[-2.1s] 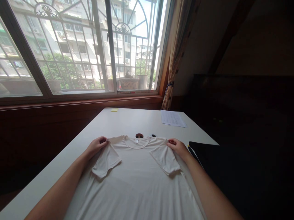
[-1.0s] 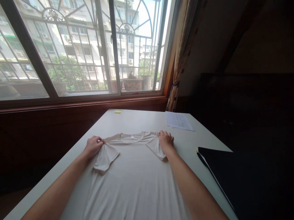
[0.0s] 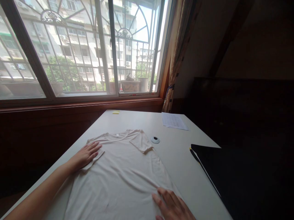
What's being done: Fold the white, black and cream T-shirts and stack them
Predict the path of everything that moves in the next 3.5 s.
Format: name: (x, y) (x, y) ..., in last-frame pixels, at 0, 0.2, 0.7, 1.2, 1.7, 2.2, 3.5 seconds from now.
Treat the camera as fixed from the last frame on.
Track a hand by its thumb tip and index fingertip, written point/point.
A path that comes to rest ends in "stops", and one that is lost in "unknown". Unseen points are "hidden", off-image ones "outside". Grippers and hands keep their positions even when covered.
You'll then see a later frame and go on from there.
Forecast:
cream T-shirt: (120, 176) (121, 176) (131, 177) (131, 176) (136, 177) (134, 174) (132, 177)
right hand: (160, 213)/(152, 197) (164, 200)/(157, 184) (164, 158)/(153, 152) (158, 155)/(150, 148) (153, 216)/(144, 192) outside/(153, 195) outside/(175, 198)

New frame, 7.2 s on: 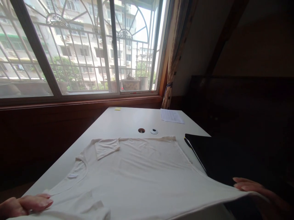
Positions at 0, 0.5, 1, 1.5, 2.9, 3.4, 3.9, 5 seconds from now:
cream T-shirt: hidden (139, 180) (134, 158) (134, 156) (135, 156) (135, 158) (134, 156) (132, 159)

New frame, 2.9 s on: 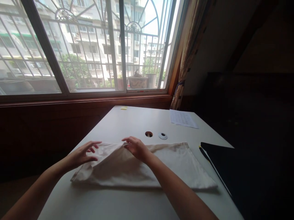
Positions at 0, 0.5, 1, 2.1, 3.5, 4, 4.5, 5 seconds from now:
left hand: (97, 157)/(101, 144) (94, 170)/(94, 170) (78, 161)/(76, 161) (101, 141)/(100, 141) (120, 144)/(120, 144) (116, 142)/(117, 142) (109, 160)/(114, 152) (85, 188)/(94, 173)
right hand: (125, 147)/(121, 142) (127, 151)/(122, 146) (125, 152)/(124, 150) (122, 142)/(123, 141) (187, 144)/(186, 144) (187, 142)/(186, 140) (184, 168)/(185, 169) (204, 203)/(202, 202)

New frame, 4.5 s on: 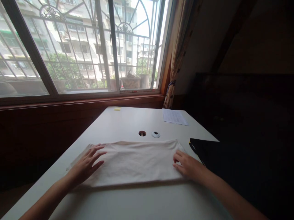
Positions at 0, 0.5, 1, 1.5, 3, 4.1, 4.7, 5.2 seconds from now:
cream T-shirt: (137, 163) (138, 168) (136, 171) (134, 188) (133, 187) (132, 188) (134, 182) (132, 176)
left hand: (102, 162)/(107, 153) (77, 192)/(86, 176) (60, 193)/(62, 196) (70, 182)/(74, 177) (84, 156)/(83, 157) (85, 156)/(89, 152) (129, 167)/(130, 155) (119, 161)/(122, 149)
right hand: (175, 163)/(176, 164) (193, 194)/(191, 194) (210, 193)/(203, 194) unknown

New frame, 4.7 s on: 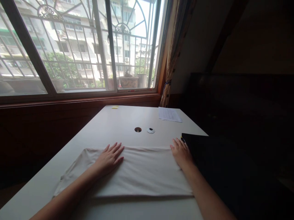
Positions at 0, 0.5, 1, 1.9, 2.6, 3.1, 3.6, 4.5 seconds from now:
cream T-shirt: (129, 172) (127, 167) (130, 166) (126, 166) (125, 166) (132, 166) (130, 167) (125, 170)
left hand: (124, 158)/(125, 148) (115, 154)/(118, 144) (102, 150)/(105, 141) (81, 146)/(83, 141) (78, 150)/(80, 143) (79, 151)/(82, 143) (82, 151)/(86, 144) (90, 150)/(94, 145)
right hand: (171, 146)/(172, 140) (161, 153)/(162, 144) (166, 150)/(168, 142) (176, 152)/(178, 153) (178, 152)/(178, 150) (186, 143)/(184, 138) unknown

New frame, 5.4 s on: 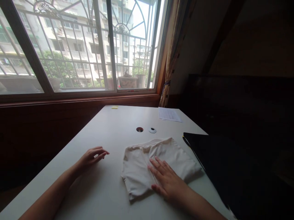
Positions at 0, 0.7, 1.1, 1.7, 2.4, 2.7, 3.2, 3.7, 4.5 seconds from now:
cream T-shirt: (155, 166) (158, 168) (158, 167) (158, 167) (157, 165) (154, 160) (150, 164) (148, 168) (146, 174)
left hand: (106, 154)/(109, 155) (146, 148)/(145, 149) (139, 146)/(140, 147) (145, 150)/(142, 150) (147, 140)/(144, 138) (141, 130)/(139, 130) (125, 143)/(125, 141) (127, 147)/(126, 148) (125, 153)/(120, 153)
right hand: (153, 184)/(148, 166) (153, 197)/(146, 173) (154, 198)/(147, 173) (170, 200)/(168, 190) (174, 178)/(170, 178) (169, 165)/(168, 165) (133, 194)/(134, 192) (127, 214)/(128, 205) (152, 145)/(152, 145)

